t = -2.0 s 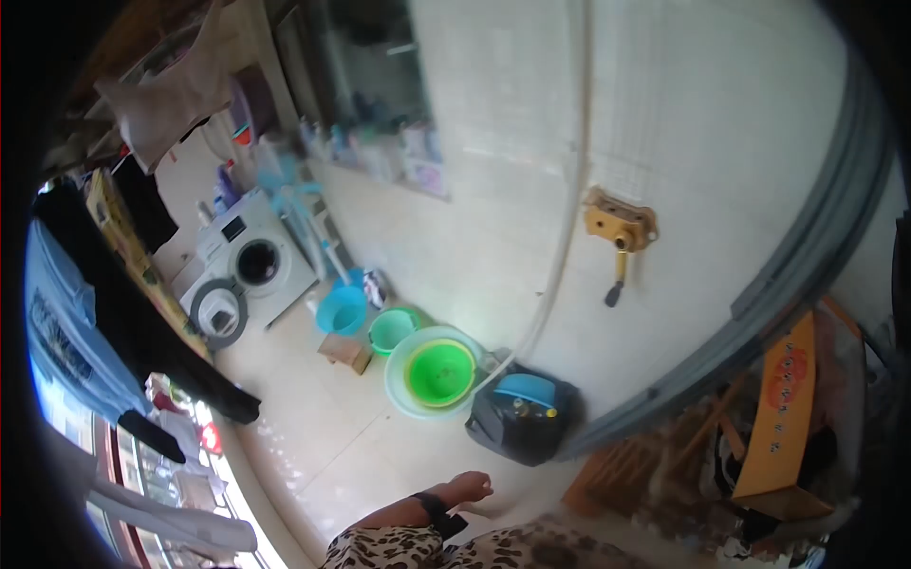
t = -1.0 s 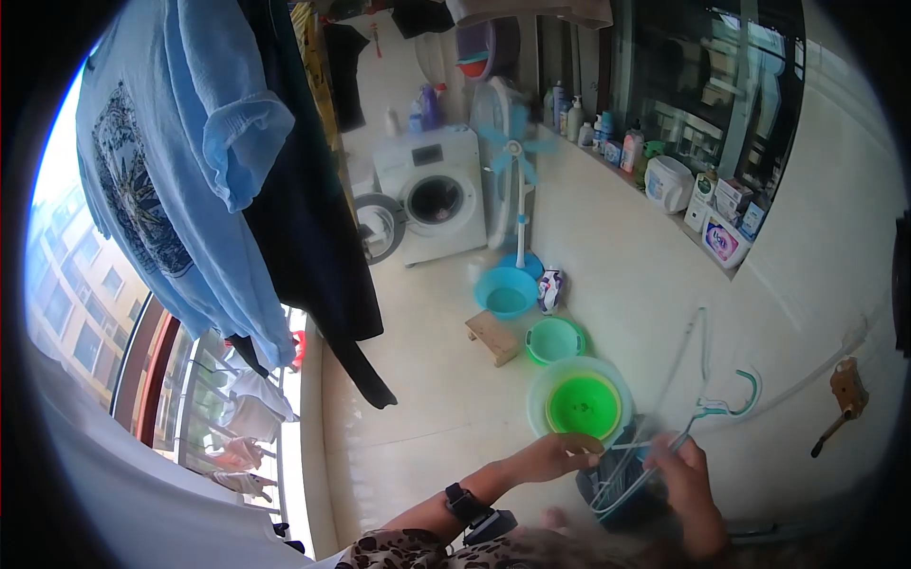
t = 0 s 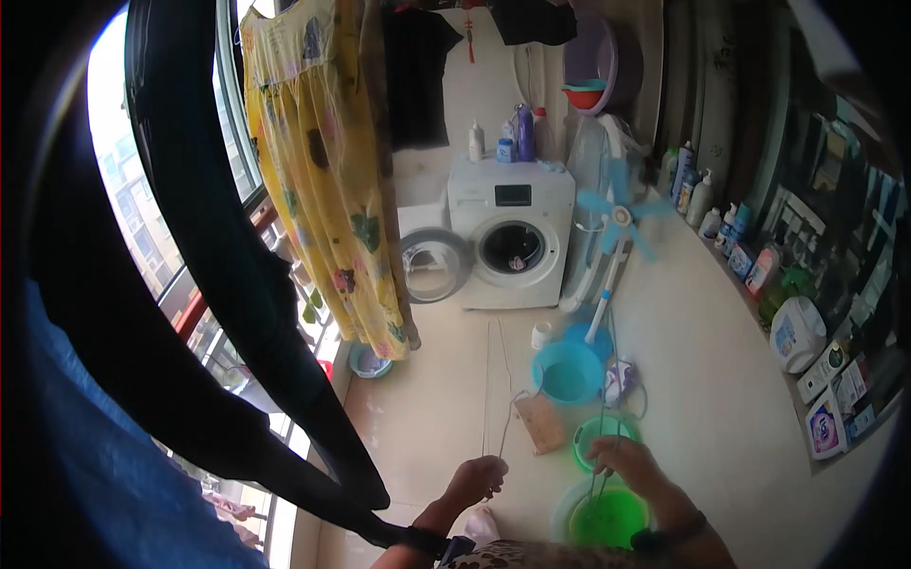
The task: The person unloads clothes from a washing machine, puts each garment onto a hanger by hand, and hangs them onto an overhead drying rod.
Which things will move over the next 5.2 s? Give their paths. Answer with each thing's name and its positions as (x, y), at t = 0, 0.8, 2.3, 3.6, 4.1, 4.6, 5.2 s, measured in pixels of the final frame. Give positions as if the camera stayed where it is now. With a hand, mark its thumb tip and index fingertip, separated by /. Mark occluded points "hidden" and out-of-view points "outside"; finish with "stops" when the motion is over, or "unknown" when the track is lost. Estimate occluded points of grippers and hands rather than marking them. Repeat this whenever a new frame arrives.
white wire hanger: (500, 401) (477, 266) (498, 178) stops
green wire hanger: (602, 448) hidden (518, 309) hidden (525, 297) (522, 177) (480, 129)
pale pink bra: (517, 263) (517, 263) (517, 263) hidden (498, 219) (494, 160) (496, 161)
left hand: (502, 470)/(505, 474) (477, 294)/(480, 302) (488, 193)/(491, 190) (514, 262)/(515, 261) (492, 210)/(491, 207) (488, 138)/(489, 139) (469, 148)/(473, 149)
right hand: (604, 459)/(597, 449) (607, 386)/(609, 382) (522, 311)/(523, 311) (526, 325)/(526, 334) (525, 297)/(528, 302) (507, 192)/(513, 184) (496, 128)/(489, 138)

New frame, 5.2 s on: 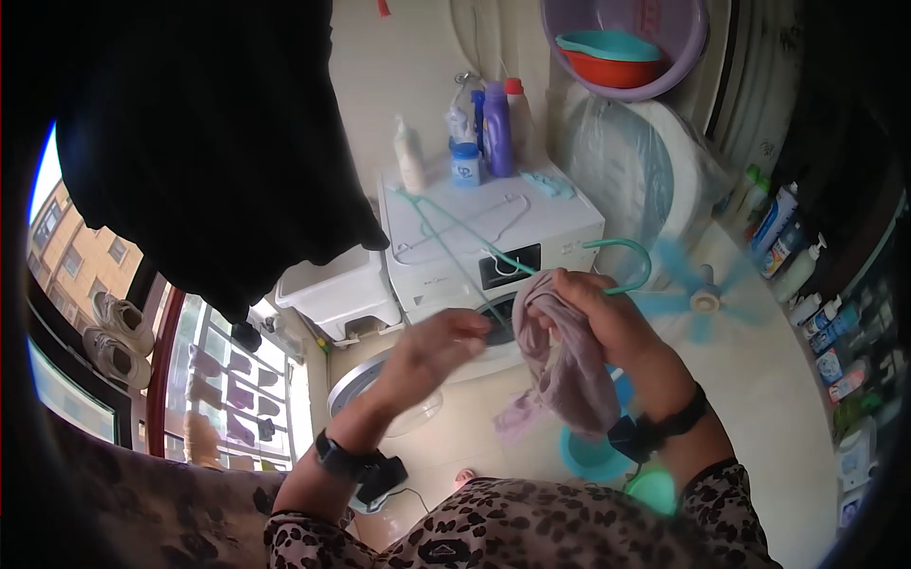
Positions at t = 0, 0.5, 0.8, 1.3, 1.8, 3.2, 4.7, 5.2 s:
green wire hanger: (498, 263) (533, 251) (573, 233) (514, 288) (496, 279) (594, 275) (465, 308) (480, 298)
pale pink bra: (562, 356) (478, 346) (487, 359) (418, 379) (463, 388) (442, 340) (424, 359) (459, 383)
left hand: (472, 335)/(479, 322) (418, 306)/(428, 321) (408, 362)/(412, 356) (410, 355)/(436, 336) (420, 363)/(429, 358) (327, 331)/(335, 330) (367, 343)/(384, 334) (423, 369)/(420, 347)
right hand: (568, 264)/(540, 299) (560, 280)/(557, 288) (598, 221)/(591, 237) (502, 302)/(492, 302) (509, 290)/(499, 304) (614, 250)/(614, 218) (472, 353)/(481, 357) (477, 332)/(485, 337)

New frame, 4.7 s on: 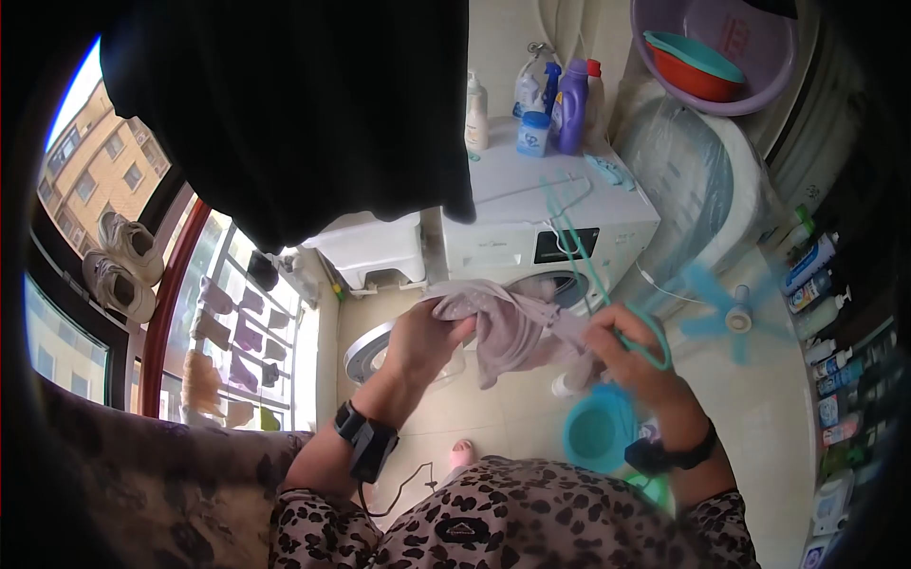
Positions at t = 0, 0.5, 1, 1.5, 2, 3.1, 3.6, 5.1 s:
green wire hanger: (591, 284) (613, 277) (602, 278) (643, 276) (624, 286) (562, 327) (554, 300) (512, 209)
pale pink bra: (515, 330) (547, 360) (541, 335) (462, 312) (478, 358) (522, 411) (518, 385) (502, 317)
left hand: (442, 303)/(461, 296) (500, 340)/(495, 315) (468, 287)/(459, 282) (317, 269)/(309, 277) (328, 313)/(323, 296) (412, 257)/(442, 276) (395, 244)/(426, 249) (282, 234)/(317, 220)
right hand: (592, 333)/(598, 338) (607, 312)/(610, 319) (607, 309)/(607, 303) (646, 280)/(640, 272) (668, 311)/(660, 280) (624, 355)/(612, 311) (612, 314)/(635, 270) (634, 295)/(621, 286)

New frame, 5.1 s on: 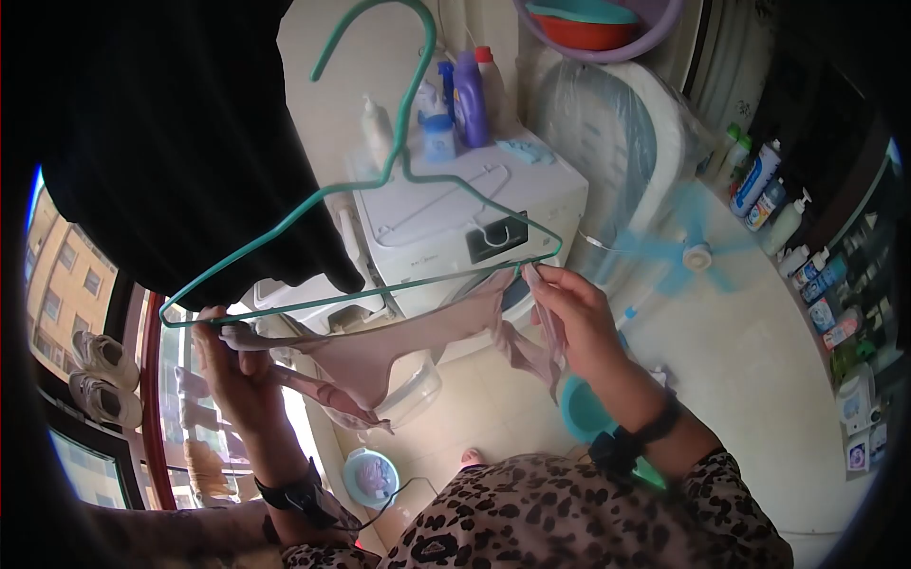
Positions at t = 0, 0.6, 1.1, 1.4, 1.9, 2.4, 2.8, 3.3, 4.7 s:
green wire hanger: (377, 242) (333, 141) (307, 100) (255, 130) (253, 149) (261, 286) (261, 179) (153, 200) hidden
pale pink bra: (399, 349) (395, 317) (403, 297) (391, 323) (386, 315) (408, 349) (410, 334) (364, 369) (209, 264)
left hand: (196, 330)/(219, 308) (152, 316)/(164, 282) (127, 316)/(133, 286) (117, 337)/(123, 302) (122, 355)/(132, 334) (130, 402)/(127, 366) (115, 353)/(124, 325) (102, 357)/(106, 337) (478, 369)/(482, 343)
right hand: (545, 280)/(531, 274) (552, 349)/(551, 309) (523, 357)/(520, 337) (532, 377)/(525, 372) (547, 324)/(530, 280) (580, 211)/(596, 171) (551, 321)/(544, 311) (730, 327)/(709, 249) unknown

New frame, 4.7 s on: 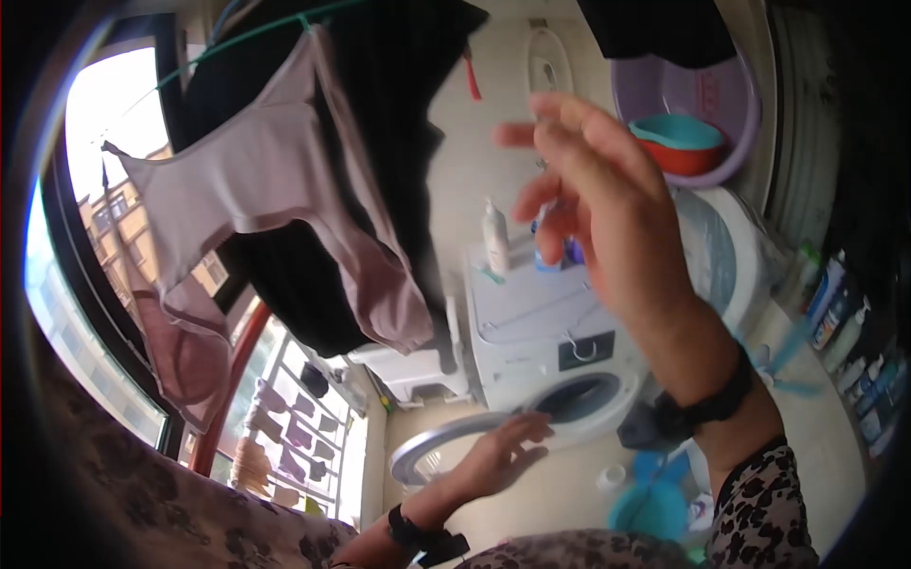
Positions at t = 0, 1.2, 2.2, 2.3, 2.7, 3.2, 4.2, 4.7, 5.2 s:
white wire hanger: (548, 313) (553, 316) (620, 551) (618, 559) (611, 549) (655, 515) (608, 370) (650, 350) (666, 391)
teal and white polo shirt: hidden hidden hidden hidden (557, 406) (556, 425) (572, 493) (628, 475) (525, 513)
left hand: (539, 452)/(547, 434) (509, 346)/(512, 341) (568, 406)/(566, 403) (566, 404)/(564, 402) (547, 404)/(552, 402) (505, 397)/(526, 396) (421, 435)/(423, 428) (546, 534)/(550, 502) (397, 458)/(437, 461)
right hand: (556, 130)/(529, 115) (631, 419)/(634, 411) outside outside (617, 566)/(622, 559) (650, 520)/(655, 502) (686, 401)/(664, 391) (723, 417)/(690, 390) (669, 397)/(663, 390)

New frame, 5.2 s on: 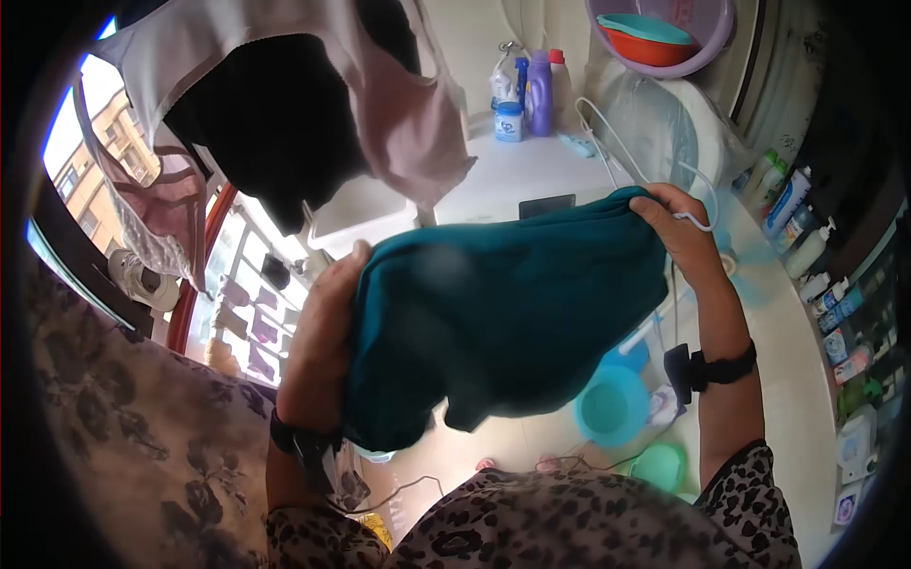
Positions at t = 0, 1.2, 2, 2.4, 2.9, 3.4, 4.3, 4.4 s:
white wire hanger: (638, 192) (539, 220) (547, 300) (579, 232) (585, 305) (529, 363) (613, 335) (628, 317)
teal and white polo shirt: (505, 313) (554, 341) (480, 332) (501, 325) (459, 345) (465, 347) (506, 350) (506, 340)
left hand: (363, 237)/(406, 249) (536, 355)/(499, 261) (499, 311)/(478, 226) (389, 324)/(410, 306) (417, 247)/(430, 263) (481, 284)/(479, 278) (403, 262)/(409, 251) (390, 263)/(398, 250)
right hand: (641, 196)/(634, 196) (551, 205)/(541, 235) (549, 259)/(545, 236) (619, 230)/(612, 224) (599, 326)/(594, 311) (556, 358)/(546, 311) (601, 343)/(587, 331) (620, 330)/(605, 318)

